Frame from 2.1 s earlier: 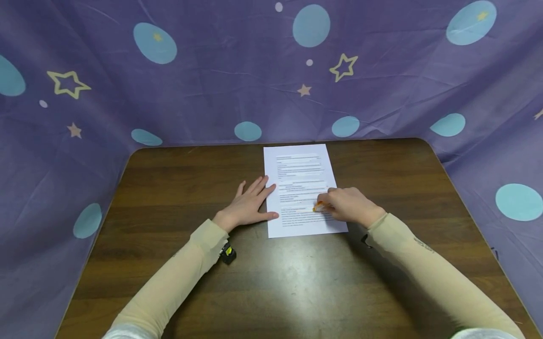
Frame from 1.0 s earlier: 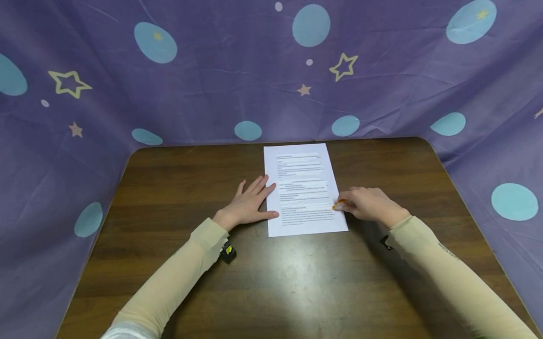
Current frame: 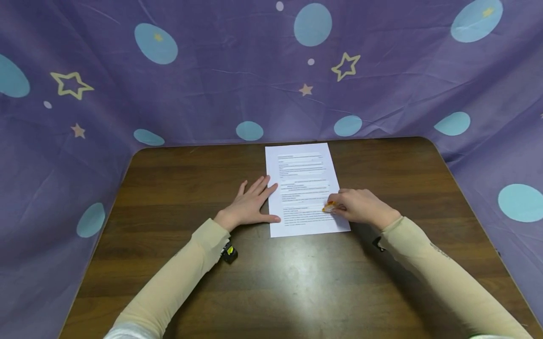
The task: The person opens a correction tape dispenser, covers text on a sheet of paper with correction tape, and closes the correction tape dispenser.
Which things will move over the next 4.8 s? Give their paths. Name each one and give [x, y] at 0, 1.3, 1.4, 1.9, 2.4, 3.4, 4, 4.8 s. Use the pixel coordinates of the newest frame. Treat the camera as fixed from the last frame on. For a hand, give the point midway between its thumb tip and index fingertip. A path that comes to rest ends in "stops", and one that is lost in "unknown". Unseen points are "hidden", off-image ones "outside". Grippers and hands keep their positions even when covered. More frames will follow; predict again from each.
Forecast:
orange correction tape dispenser: [329, 206] [343, 207] [343, 207] [317, 207] [294, 211] [295, 212] [311, 210] [318, 207]
right hand: [326, 209] [339, 209] [339, 209] [314, 211] [292, 214] [294, 214] [309, 212] [316, 211]

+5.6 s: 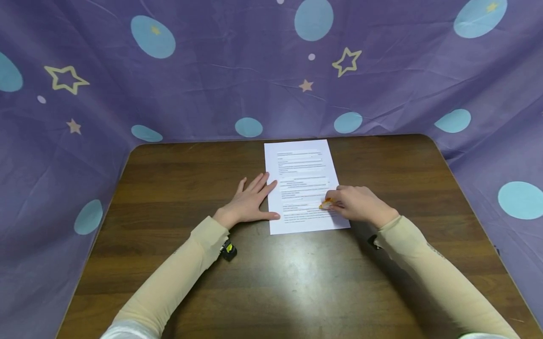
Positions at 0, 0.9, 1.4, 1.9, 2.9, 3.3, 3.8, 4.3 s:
orange correction tape dispenser: [327, 204] [321, 210] [315, 211] [322, 210] [343, 209] [338, 209] [311, 210] [291, 214]
right hand: [324, 206] [317, 212] [313, 213] [321, 212] [340, 210] [336, 213] [310, 213] [290, 217]

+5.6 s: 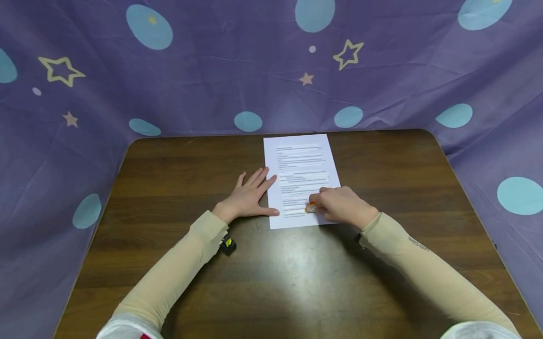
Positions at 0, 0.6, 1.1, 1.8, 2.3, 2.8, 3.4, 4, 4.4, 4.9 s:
orange correction tape dispenser: [311, 207] [332, 205] [344, 204] [333, 206] [301, 209] [290, 212] [298, 211] [317, 209] [327, 207] [330, 211]
right hand: [313, 209] [332, 206] [342, 204] [331, 208] [301, 211] [290, 214] [297, 213] [318, 210] [326, 209] [330, 213]

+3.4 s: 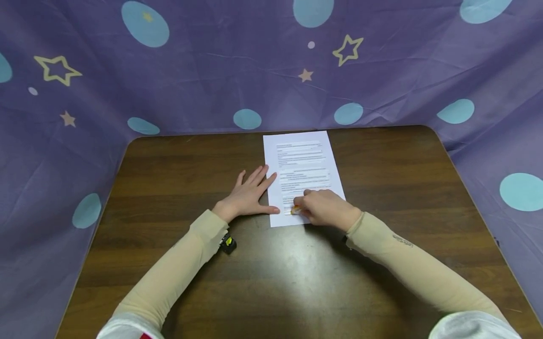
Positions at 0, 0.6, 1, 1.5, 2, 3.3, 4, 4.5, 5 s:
orange correction tape dispenser: [297, 209] [317, 207] [327, 205] [329, 209] [334, 205] [346, 204] [338, 200] [338, 197] [337, 192]
right hand: [296, 211] [317, 208] [326, 207] [329, 211] [333, 207] [343, 204] [336, 202] [335, 199] [335, 196]

